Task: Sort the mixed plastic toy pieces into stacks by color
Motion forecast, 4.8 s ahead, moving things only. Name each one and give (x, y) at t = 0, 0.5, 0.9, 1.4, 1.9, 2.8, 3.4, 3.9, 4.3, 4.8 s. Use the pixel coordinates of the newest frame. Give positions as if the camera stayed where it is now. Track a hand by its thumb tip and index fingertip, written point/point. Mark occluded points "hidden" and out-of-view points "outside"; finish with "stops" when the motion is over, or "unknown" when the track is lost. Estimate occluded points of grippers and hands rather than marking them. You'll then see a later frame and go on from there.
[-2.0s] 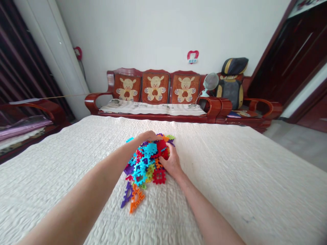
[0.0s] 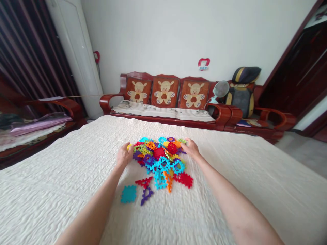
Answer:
pile of colorful plastic toy pieces: (158, 157) (160, 160) (162, 164) (161, 171) (163, 170) (163, 173) (166, 169) (167, 166) stops
left hand: (134, 144)/(132, 143) (147, 148)/(145, 141) (149, 148)/(147, 143) (148, 154)/(148, 148) (150, 158)/(151, 152) (163, 137)/(164, 138) (164, 230)/(166, 191) (168, 195)/(169, 173) (175, 200)/(175, 180) (185, 209)/(187, 188)
right hand: (182, 143)/(184, 139) (167, 145)/(168, 143) (173, 152)/(172, 152) (184, 172)/(185, 160) (176, 173)/(179, 160) (187, 165)/(187, 159) (187, 164)/(187, 160) (195, 165)/(190, 158) stops

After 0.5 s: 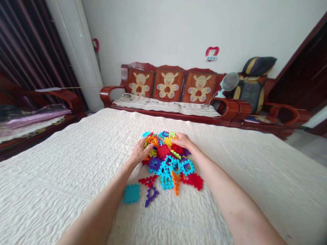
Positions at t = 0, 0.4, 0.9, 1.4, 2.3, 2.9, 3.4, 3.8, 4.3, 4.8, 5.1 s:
pile of colorful plastic toy pieces: (164, 157) (167, 162) (166, 169) (168, 168) (167, 170) (173, 170) (173, 165) (174, 164) stops
left hand: (151, 143)/(149, 137) (153, 144)/(150, 139) (152, 151)/(152, 144) (154, 155)/(155, 148) (168, 132)/(168, 134) (171, 236)/(172, 192) (175, 196)/(175, 172) (182, 202)/(182, 179) (194, 212)/(195, 189) (186, 197)/(191, 180) (184, 193)/(190, 183)
right hand: (172, 141)/(173, 139) (178, 149)/(178, 149) (193, 172)/(193, 159) (184, 173)/(186, 158) (196, 164)/(194, 157) (195, 162)/(194, 157) (204, 164)/(198, 156) (205, 164)/(200, 157) (205, 163)/(200, 157) (206, 161)/(201, 158) (204, 163)/(198, 158)

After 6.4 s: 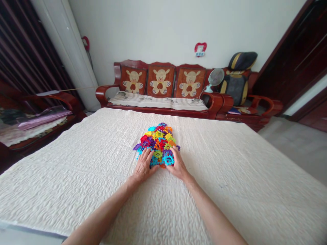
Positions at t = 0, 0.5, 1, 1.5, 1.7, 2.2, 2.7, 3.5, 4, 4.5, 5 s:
orange square frame piece: hidden hidden hidden (169, 129) (169, 129) (169, 129) (169, 129) (195, 128) (201, 138) (216, 139) (214, 138)
left hand: (157, 165)/(155, 151) (169, 170)/(172, 164) (169, 168)/(171, 159) (179, 167)/(180, 163) (179, 162)/(180, 161) (185, 162)/(185, 160) (145, 135)/(145, 134) (147, 136)/(148, 137) stops
right hand: (168, 163)/(170, 148) (176, 172)/(173, 154) (174, 166)/(174, 153) (195, 155)/(191, 151) (196, 154)/(194, 151) (198, 152)/(196, 151) (176, 131)/(175, 132) (194, 131)/(193, 129) (200, 140)/(201, 136) (214, 140)/(218, 137) (202, 137)/(201, 132)

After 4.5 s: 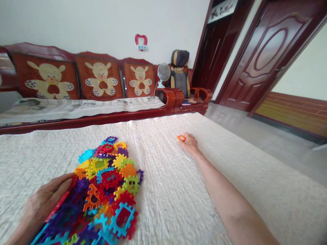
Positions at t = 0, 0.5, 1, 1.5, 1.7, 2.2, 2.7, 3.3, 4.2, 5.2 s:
orange square piece with round hole: hidden hidden hidden (118, 150) (119, 150) (127, 142) (149, 147) (174, 131) hidden (182, 137)
orange square window piece: hidden hidden hidden hidden hidden (116, 153) (116, 153) (116, 153) (116, 153) (131, 145)
left hand: (70, 179)/(75, 178) (71, 180)/(77, 176) (70, 179)/(79, 175) (70, 179)/(79, 175) (70, 179)/(79, 176) (70, 179)/(79, 176) (70, 179)/(77, 177) (70, 180)/(75, 178) (70, 179)/(78, 176) (66, 172)/(76, 168)
right hand: (180, 140)/(183, 134) (166, 142)/(164, 136) (121, 145)/(119, 140) (128, 147)/(127, 149) (126, 144)/(125, 144) (130, 141)/(132, 141) (152, 151)/(149, 141) (172, 135)/(175, 129) (170, 137)/(172, 129) (129, 150)/(129, 139)

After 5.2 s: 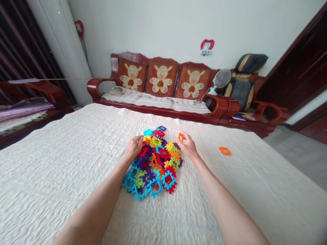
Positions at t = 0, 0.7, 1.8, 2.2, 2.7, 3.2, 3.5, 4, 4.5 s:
pile of colorful plastic toy pieces: (153, 162) (156, 163) (162, 155) (162, 156) (162, 156) (160, 156) (157, 157) stops
orange square window piece: (181, 137) (192, 164) (193, 165) (194, 164) (200, 164) (213, 168) (219, 162) (227, 151) (225, 149)
left hand: (142, 138)/(144, 138) (142, 179)/(137, 156) (162, 190)/(159, 162) (169, 186)/(170, 169) (184, 189)/(189, 177) (194, 185)/(196, 186) (199, 193)/(207, 198) (199, 190)/(206, 194) (195, 183)/(201, 182)
right hand: (178, 141)/(179, 133) (188, 165)/(189, 157) (187, 166)/(188, 157) (188, 165)/(189, 156) (194, 165)/(198, 155) (207, 169)/(213, 163) (213, 163)/(218, 158) (223, 151)/(227, 149) (219, 150)/(222, 145)

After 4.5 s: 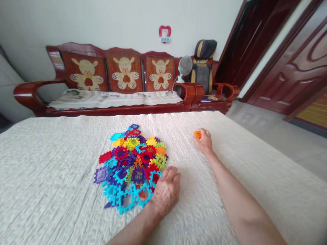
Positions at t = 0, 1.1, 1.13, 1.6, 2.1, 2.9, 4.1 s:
solid orange square piece: (160, 150) (160, 152) (160, 152) (162, 149) (176, 144) (199, 133) (199, 134)
left hand: (176, 180)/(182, 176) (166, 170)/(168, 166) (166, 170)/(168, 167) (166, 171)/(168, 168) (165, 172)/(168, 169) (166, 171)/(169, 168) (127, 146)/(130, 142)
right hand: (193, 136)/(195, 130) (163, 158)/(160, 149) (163, 158)/(159, 149) (167, 153)/(162, 146) (177, 148)/(173, 139) (200, 137)/(197, 130) (177, 144)/(175, 139)

